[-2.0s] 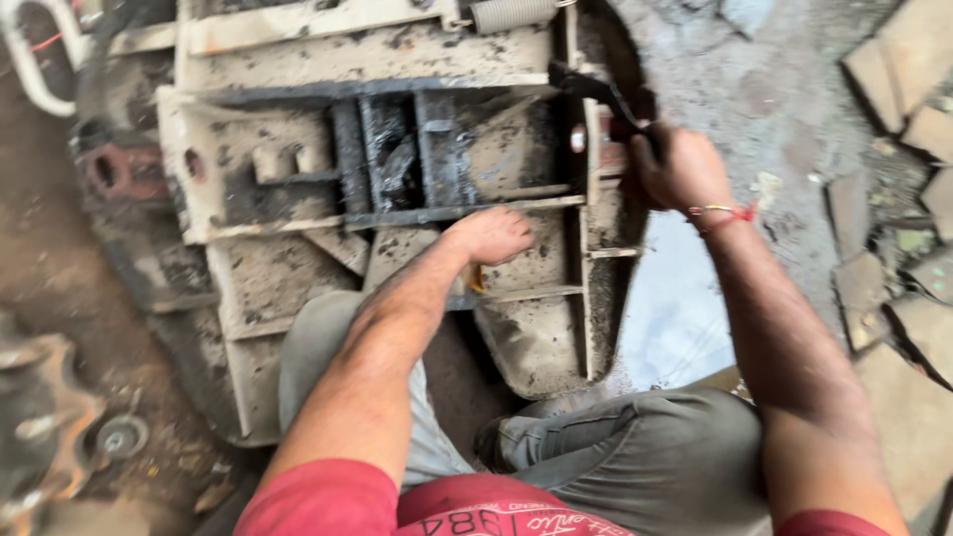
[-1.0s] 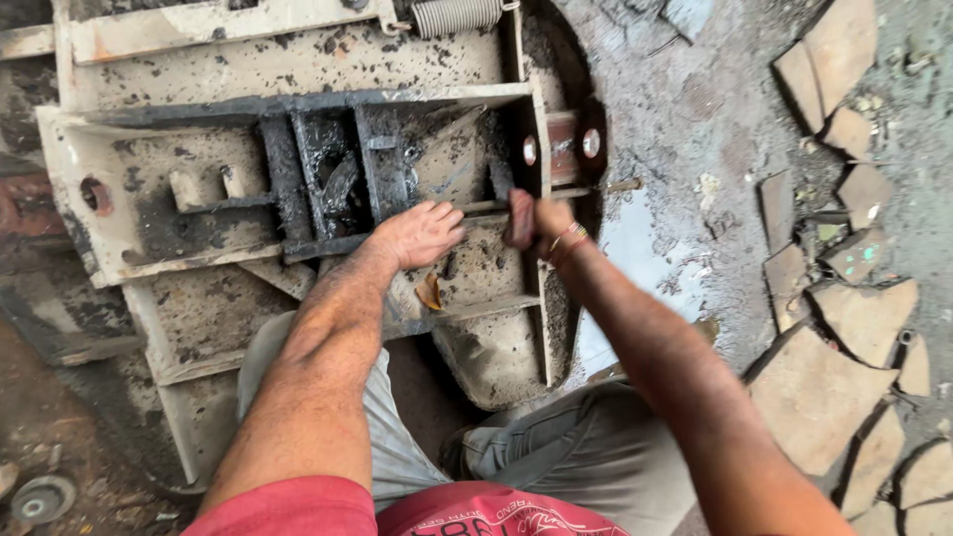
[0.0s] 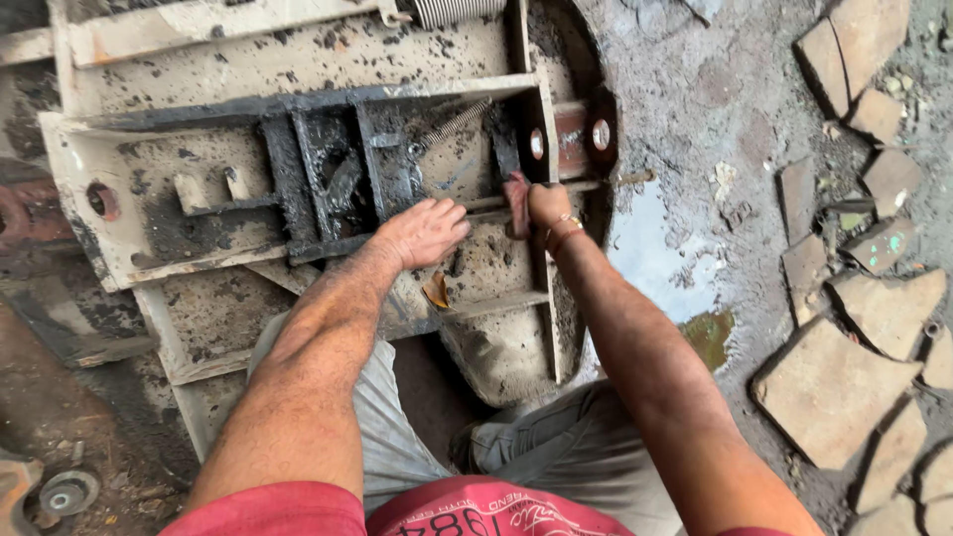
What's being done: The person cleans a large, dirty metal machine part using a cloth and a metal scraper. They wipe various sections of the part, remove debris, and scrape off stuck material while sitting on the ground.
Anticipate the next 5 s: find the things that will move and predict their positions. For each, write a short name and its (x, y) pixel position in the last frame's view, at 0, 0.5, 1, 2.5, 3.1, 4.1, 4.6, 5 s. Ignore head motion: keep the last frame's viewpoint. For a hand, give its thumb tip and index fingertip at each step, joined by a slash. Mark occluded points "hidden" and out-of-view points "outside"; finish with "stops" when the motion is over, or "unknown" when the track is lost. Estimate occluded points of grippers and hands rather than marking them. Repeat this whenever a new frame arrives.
flat metal scraper: (506, 158) (500, 143) (507, 141) outside outside (495, 143) (503, 140) (511, 127)
red rag: (517, 203) (500, 189) (509, 193) outside (511, 74) (514, 191) (517, 199) (539, 206)
right hand: (528, 187)/(516, 195) (517, 174)/(508, 174) (521, 171)/(513, 170) outside (511, 29)/(503, 45) (518, 169)/(506, 177) (525, 175)/(514, 175) (539, 173)/(525, 174)

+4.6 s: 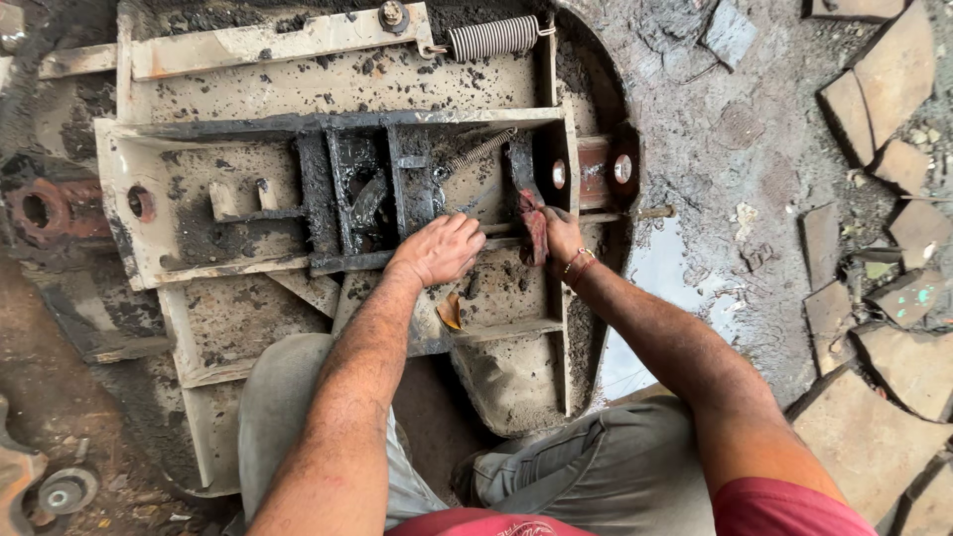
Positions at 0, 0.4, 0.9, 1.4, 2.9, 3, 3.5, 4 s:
flat metal scraper: (523, 168) (531, 156) outside outside (525, 210) (525, 208) (525, 204) (557, 189)
red rag: (533, 226) (555, 234) (417, 50) (465, 64) (545, 260) (548, 257) (550, 256) (603, 248)
right hand: (542, 203)/(531, 203) (557, 201)/(543, 202) (420, 5)/outside (474, 24)/(465, 22) (551, 235)/(535, 239) (554, 232)/(536, 238) (552, 232)/(540, 238) (593, 216)/(595, 227)

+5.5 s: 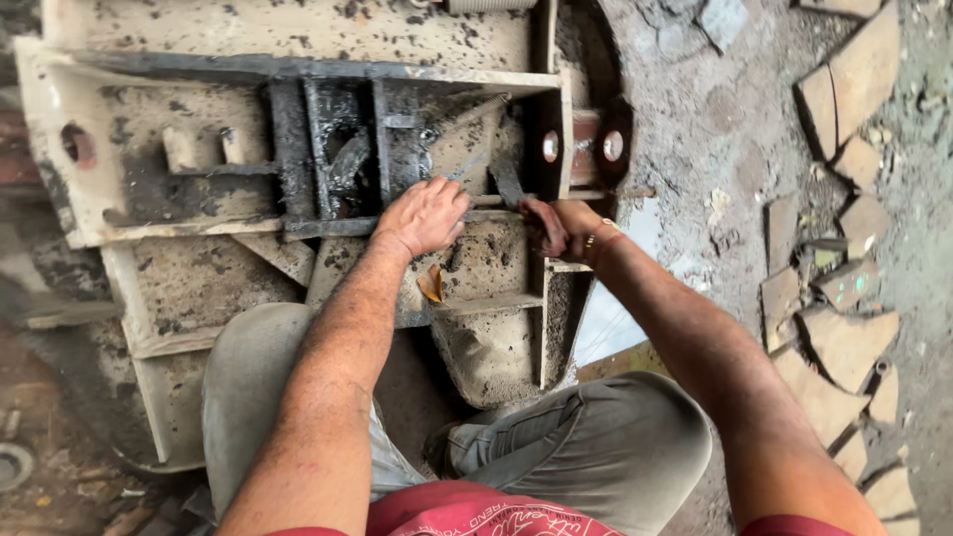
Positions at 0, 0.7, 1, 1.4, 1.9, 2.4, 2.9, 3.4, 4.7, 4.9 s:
flat metal scraper: (509, 186) (502, 154) (505, 133) (503, 135) (508, 136) (517, 134) outside outside (725, 179) (798, 211)
red rag: (546, 225) (523, 197) (508, 182) (497, 189) (501, 186) (508, 198) (485, 110) outside (677, 322) (770, 318)
right hand: (536, 201)/(523, 210) (522, 176)/(510, 181) (515, 160)/(503, 166) (511, 167)/(498, 168) (509, 170)/(500, 175) (523, 173)/(514, 174) (499, 60)/(489, 63) outside (696, 257)/(674, 295) (778, 275)/(756, 288)

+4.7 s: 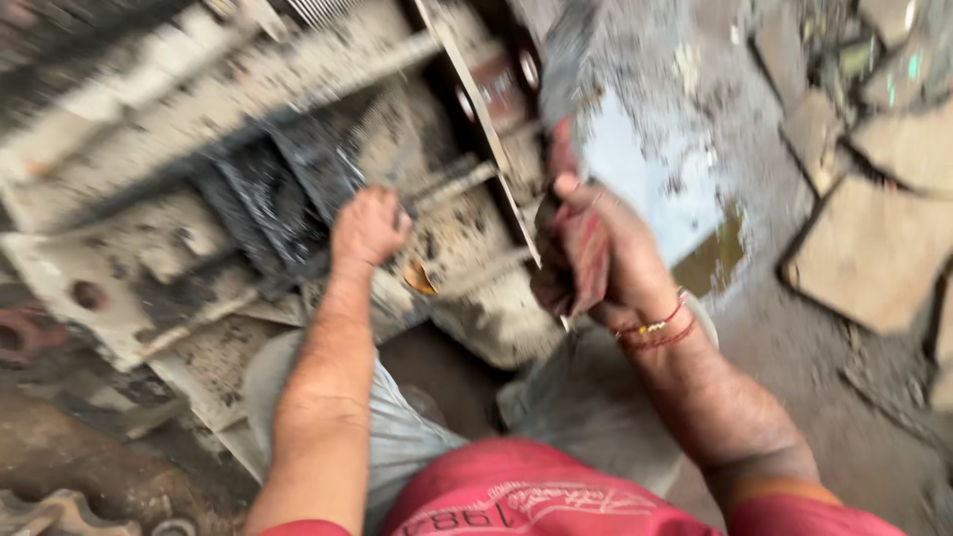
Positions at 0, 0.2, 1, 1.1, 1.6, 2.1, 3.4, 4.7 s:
flat metal scraper: (563, 82) (677, 69) (634, 274) (602, 304) hidden hidden outside outside
red rag: (581, 246) (690, 198) (605, 387) (585, 410) hidden hidden outside outside
dusty purple cloth: hidden hidden hidden hidden (425, 423) hidden outside outside
left hand: (406, 213)/(391, 190) (403, 216)/(390, 201) (410, 228)/(397, 216) (399, 270)/(394, 261) unknown
right hand: (570, 175)/(571, 219) (682, 147)/(667, 171) (601, 370)/(604, 366) (578, 384)/(591, 392) unknown

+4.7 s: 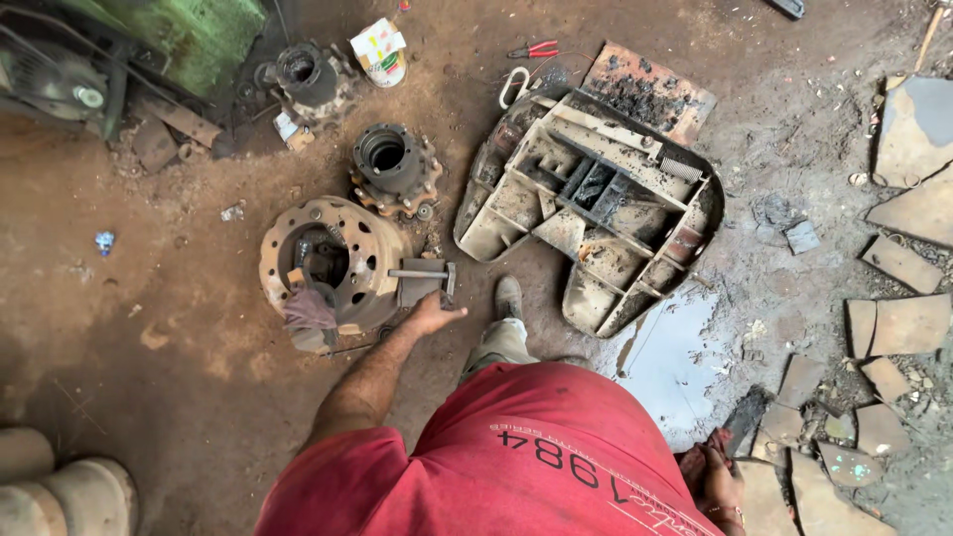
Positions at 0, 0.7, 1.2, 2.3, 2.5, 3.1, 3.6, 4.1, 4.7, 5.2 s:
flat metal scraper: (743, 417) (718, 449) (732, 425) (834, 381) (830, 326) (852, 330) (872, 338) (857, 399) (841, 445) (819, 421)
red rag: (703, 462) (674, 492) (681, 465) (742, 439) (743, 408) (749, 392) (747, 389) (753, 427) (746, 456) (748, 453)
left hand: (465, 311)/(447, 299) (454, 308)/(445, 304) (440, 317)/(440, 311) (645, 289)/(655, 278) (725, 345)/(749, 328) (751, 362)/(740, 361) (747, 354)/(741, 355) (682, 340)/(699, 320) (481, 276)/(476, 286) (480, 275)/(474, 288)
right hand: (702, 437)/(700, 436) (682, 471)/(683, 473) (689, 452)/(697, 449) (759, 426)/(749, 433) (755, 396)/(750, 398) (773, 381)/(772, 369) (784, 376)/(773, 355) (783, 410)/(786, 414) (772, 438)/(774, 445) (767, 431)/(764, 434)

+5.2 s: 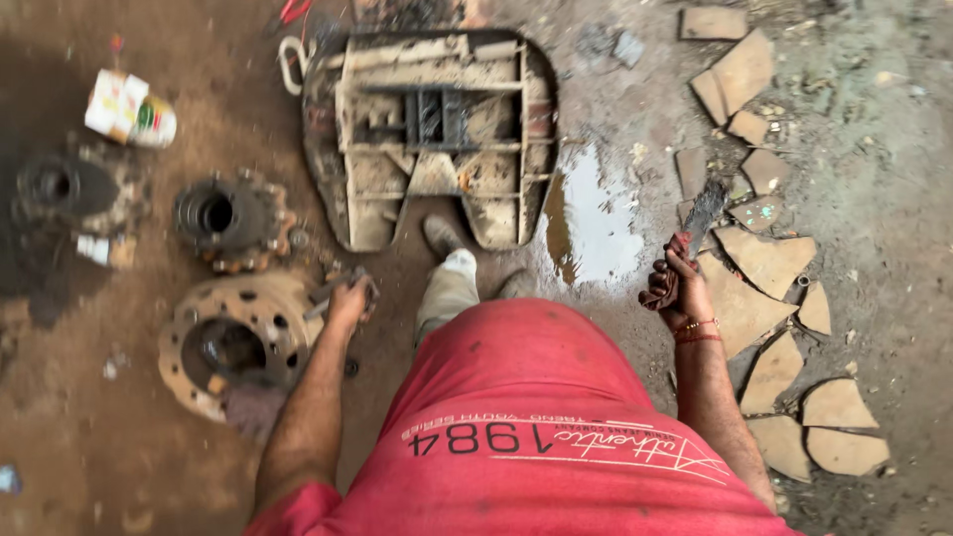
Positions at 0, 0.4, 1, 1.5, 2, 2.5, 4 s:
flat metal scraper: (701, 216) (648, 189) (531, 41) (515, 64) (562, 75) (511, 92) (524, 105)
red rag: (666, 277) (641, 262) (537, 132) (531, 162) (565, 176) (542, 178) (522, 173)
left hand: (370, 273)/(375, 287) (360, 298)/(362, 292) (474, 153)/(484, 145) (532, 154)/(537, 146) (528, 159)/(532, 150) (528, 136)/(528, 153) (517, 119)/(525, 117)
right hand: (670, 250)/(669, 253) (631, 246)/(637, 252) (532, 136)/(568, 95) (524, 163)/(570, 99) (560, 167)/(624, 111) (529, 185)/(595, 113) (537, 206)/(514, 179)

